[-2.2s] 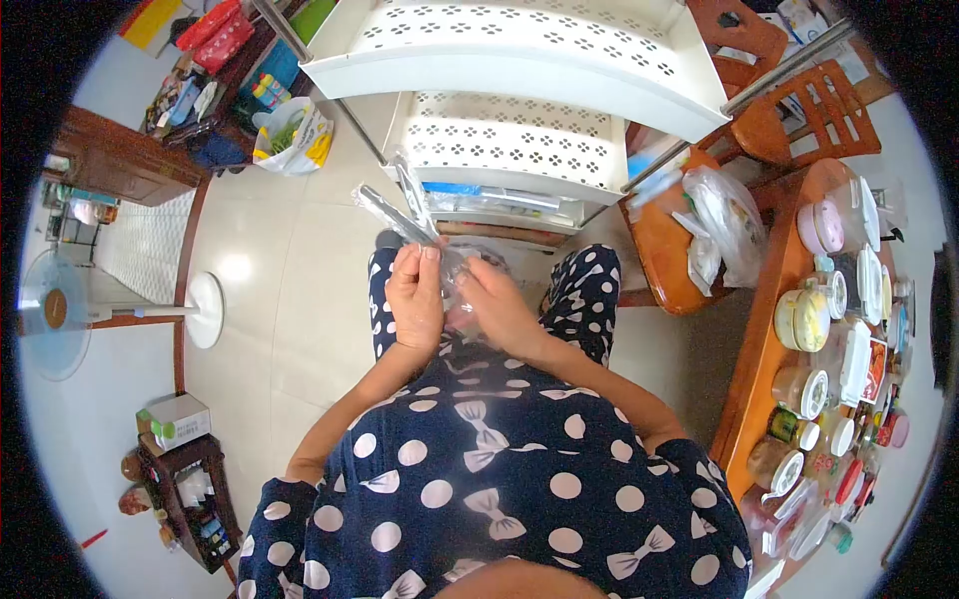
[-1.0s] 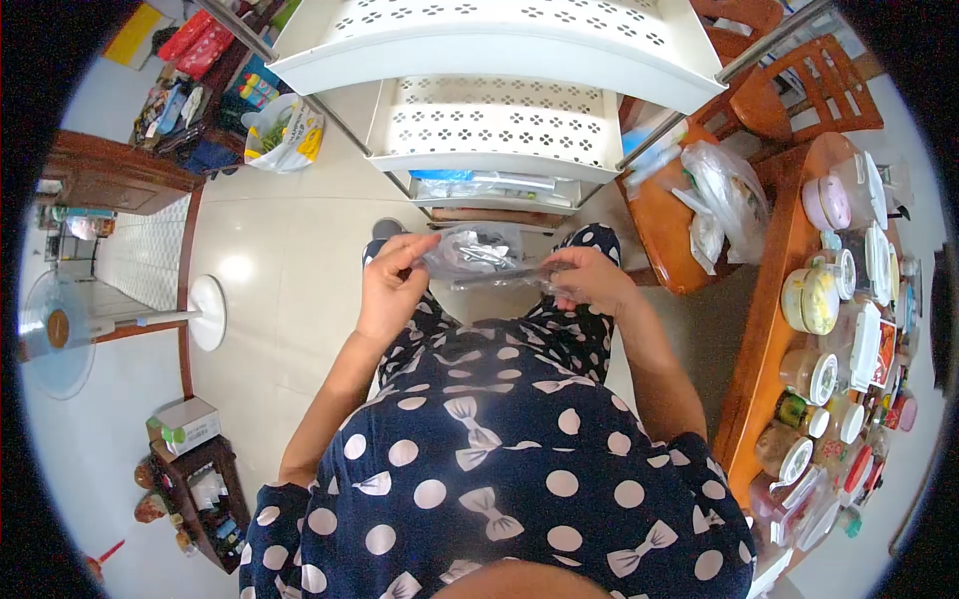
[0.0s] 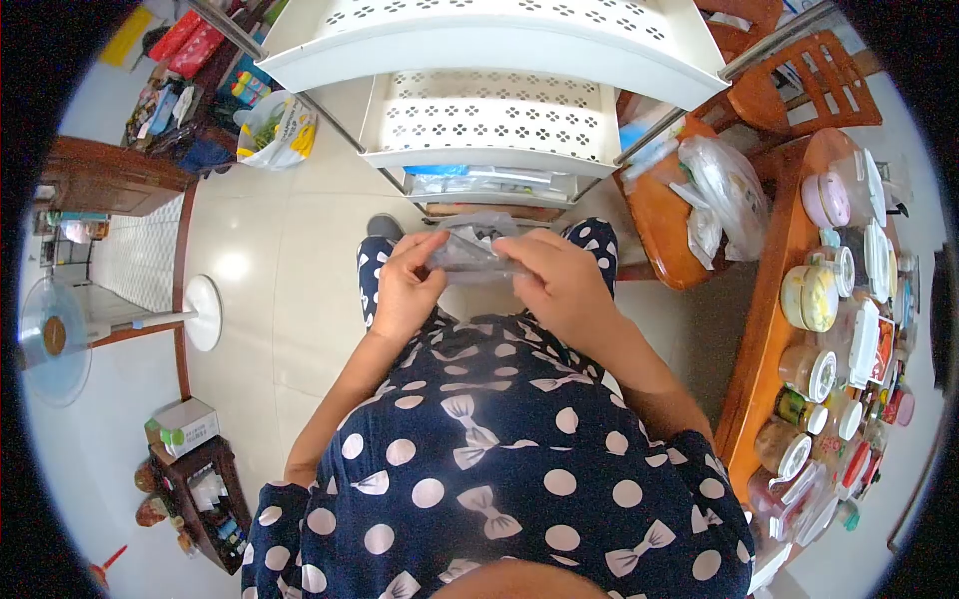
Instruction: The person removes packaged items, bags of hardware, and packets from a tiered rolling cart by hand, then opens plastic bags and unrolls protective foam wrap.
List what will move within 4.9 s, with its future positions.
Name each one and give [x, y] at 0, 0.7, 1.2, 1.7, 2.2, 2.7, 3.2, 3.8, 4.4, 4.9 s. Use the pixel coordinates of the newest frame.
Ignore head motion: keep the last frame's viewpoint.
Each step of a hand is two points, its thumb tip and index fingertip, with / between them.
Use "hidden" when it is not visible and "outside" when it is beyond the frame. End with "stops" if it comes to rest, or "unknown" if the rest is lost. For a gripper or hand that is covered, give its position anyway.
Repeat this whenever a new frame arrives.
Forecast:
clear plastic bag of sachets: [474, 247] [462, 251] [465, 258] [460, 245] [449, 287] [465, 274] [610, 137] [289, 29] stops
left hand: [436, 270]/[446, 233] [435, 272]/[447, 239] [417, 263]/[426, 242] [410, 241]/[416, 219] [419, 270]/[424, 248] [418, 260]/[421, 236] [277, 408]/[244, 368] [421, 312]/[423, 298] [409, 290]/[413, 281] [407, 284]/[413, 280]
right hand: [525, 274]/[503, 243] [487, 258]/[484, 228] [525, 264]/[523, 231] [504, 267]/[501, 229] [482, 295]/[482, 249] [502, 270]/[490, 251] unknown

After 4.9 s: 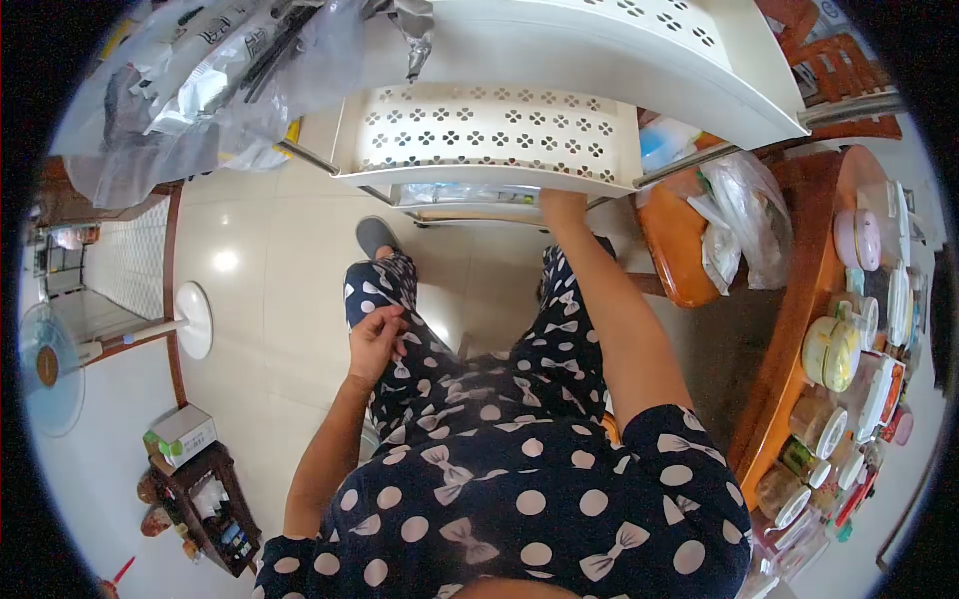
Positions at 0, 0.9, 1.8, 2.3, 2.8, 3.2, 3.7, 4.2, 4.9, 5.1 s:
roll of clear plastic wrap: [487, 193] [478, 196] [590, 307] [618, 313] [670, 289] [687, 193] [678, 186] [669, 194] stops
right hand: [546, 184]/[548, 169] [521, 218]/[526, 201] [624, 340]/[603, 345] [638, 367]/[608, 362] [671, 337]/[650, 330] [675, 207]/[662, 204] [661, 217]/[675, 212] [483, 214]/[489, 188] [445, 202]/[448, 184] [435, 191]/[436, 168]

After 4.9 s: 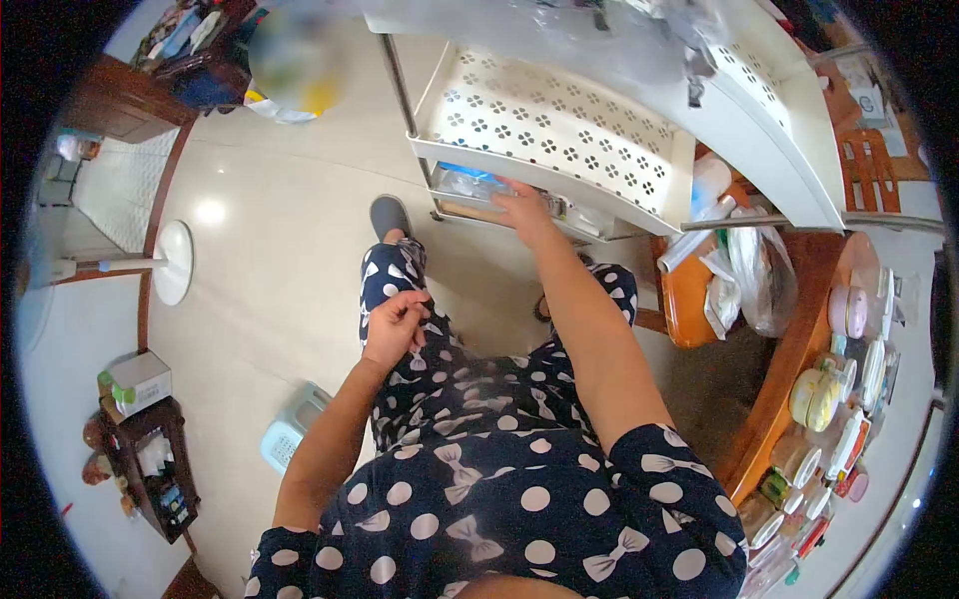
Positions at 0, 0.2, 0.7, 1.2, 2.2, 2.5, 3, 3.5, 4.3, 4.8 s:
blue and white roll of plastic bags: [472, 180] [472, 180] [468, 180] [464, 180] [475, 326] [452, 341] [412, 335] [424, 358] [476, 347] [570, 348]
small crumpled clear plastic bag: hidden hidden hidden hidden hidden [502, 349] [528, 310] [534, 316] [513, 280] [500, 257]
left hand: [418, 306]/[427, 300] [416, 304]/[424, 298] [411, 298]/[420, 296] [409, 303]/[418, 297] [441, 282]/[451, 270] [408, 272]/[465, 275] [369, 274]/[420, 266] [391, 285]/[437, 276] [447, 283]/[491, 286] [471, 258]/[485, 252]
right hand: [492, 198]/[496, 182] [483, 185]/[488, 163] [448, 143]/[465, 129] [466, 150]/[479, 136] [510, 335]/[488, 327] [529, 325]/[502, 327] [612, 284]/[591, 277] [629, 270]/[602, 271] [540, 309]/[540, 290] [573, 377]/[561, 340]

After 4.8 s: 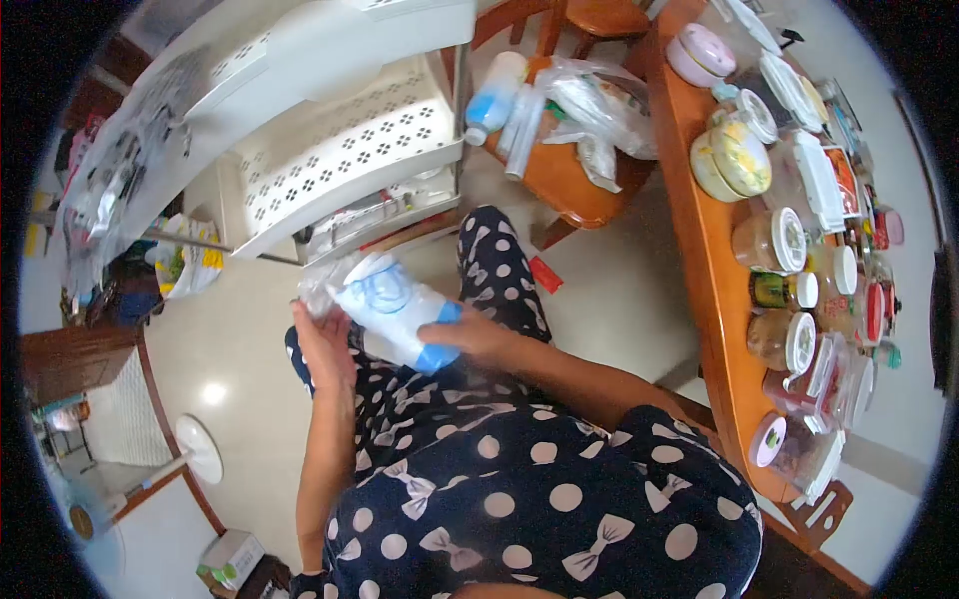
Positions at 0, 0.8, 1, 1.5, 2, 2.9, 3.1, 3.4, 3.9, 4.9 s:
blue and white roll of plastic bags: [396, 311] [539, 205] [496, 243] [529, 236] [560, 140] [565, 156] stops
small crumpled clear plastic bag: [322, 285] [357, 315] [365, 316] [360, 328] [363, 331] [314, 340] [299, 352] [292, 361] [289, 358] [304, 354]
knotted bag of white items: [424, 187] [424, 187] [424, 187] [424, 187] [424, 187] [424, 187] [424, 187] [424, 187] [431, 187] [395, 266]
left hand: [294, 302]/[316, 288] [338, 324]/[343, 318] [343, 326]/[351, 320] [339, 335]/[349, 331] [342, 339]/[350, 337] [315, 356]/[306, 344] [300, 366]/[291, 354] [294, 374]/[285, 365] [291, 371]/[280, 361] [300, 365]/[290, 355]
right hand: [420, 333]/[410, 309] [538, 244]/[563, 208] [505, 272]/[514, 246] [536, 251]/[538, 239] [552, 161]/[584, 146] [414, 206]/[411, 183] [423, 183]/[430, 159] [414, 170]/[418, 146] [407, 165]/[409, 139] [396, 269]/[403, 235]

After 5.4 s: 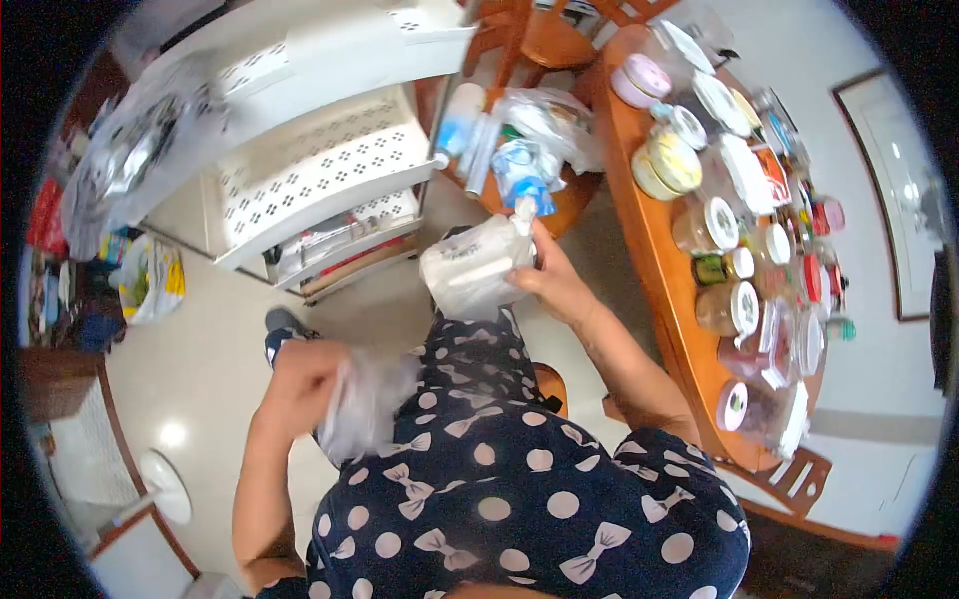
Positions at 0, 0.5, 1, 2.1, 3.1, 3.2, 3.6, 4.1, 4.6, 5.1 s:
small crumpled clear plastic bag: [367, 401] hidden hidden hidden [307, 334] [300, 340] [281, 337] stops
knotted bag of white items: [479, 267] [681, 282] [876, 311] [809, 338] hidden hidden hidden hidden hidden hidden
left hand: [350, 380]/[347, 379] outside outside [853, 439]/[839, 458] [297, 338]/[292, 326] [292, 344]/[288, 334] [275, 343]/[272, 336] stops
right hand: [507, 275]/[506, 217] [676, 311]/[703, 219] [890, 332]/[902, 322] [800, 352]/[813, 338] [410, 251]/[410, 233] [405, 231]/[408, 207] [373, 193]/[379, 175] [361, 189]/[365, 170] [354, 188]/[357, 170] [350, 188]/[352, 171]

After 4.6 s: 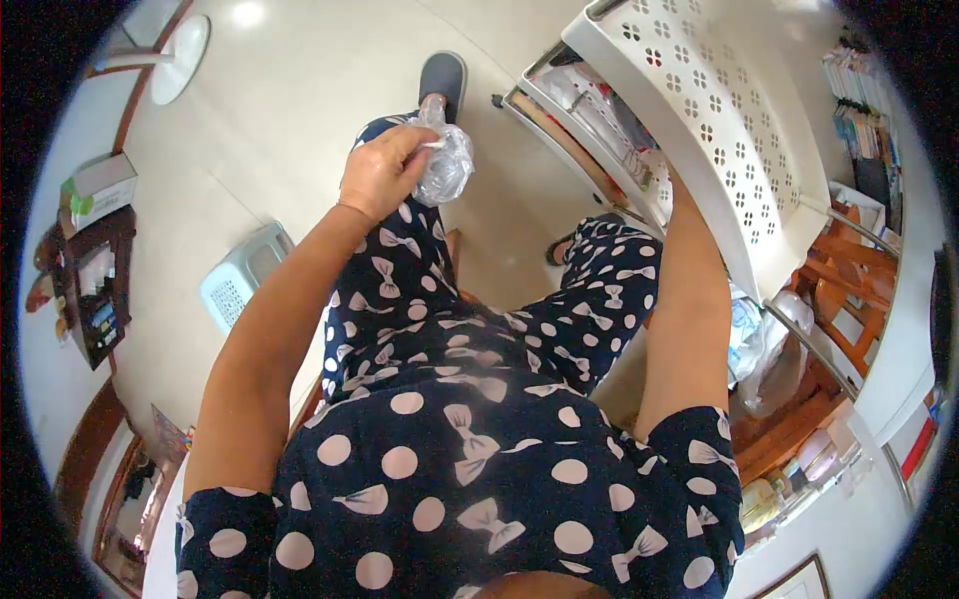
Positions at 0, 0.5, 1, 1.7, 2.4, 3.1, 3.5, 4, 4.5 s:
red-edged black sesame packet: [629, 123] [629, 123] [627, 118] [611, 162] [559, 258] [576, 335] [646, 384] [691, 333] [711, 318]
left hand: [425, 153]/[431, 140] [426, 152]/[433, 138] [424, 150]/[433, 138] [425, 157]/[433, 140] [521, 361]/[537, 273] [496, 550]/[525, 405] [506, 568]/[565, 434] [494, 521]/[560, 380] [515, 528]/[566, 371]
right hand: [683, 129]/[703, 124] [686, 131]/[705, 123] [650, 113]/[669, 103] [634, 182]/[632, 189] [605, 357]/[600, 354] [675, 451]/[630, 405] [675, 484]/[690, 473] [684, 468]/[700, 457] [690, 454]/[719, 441]

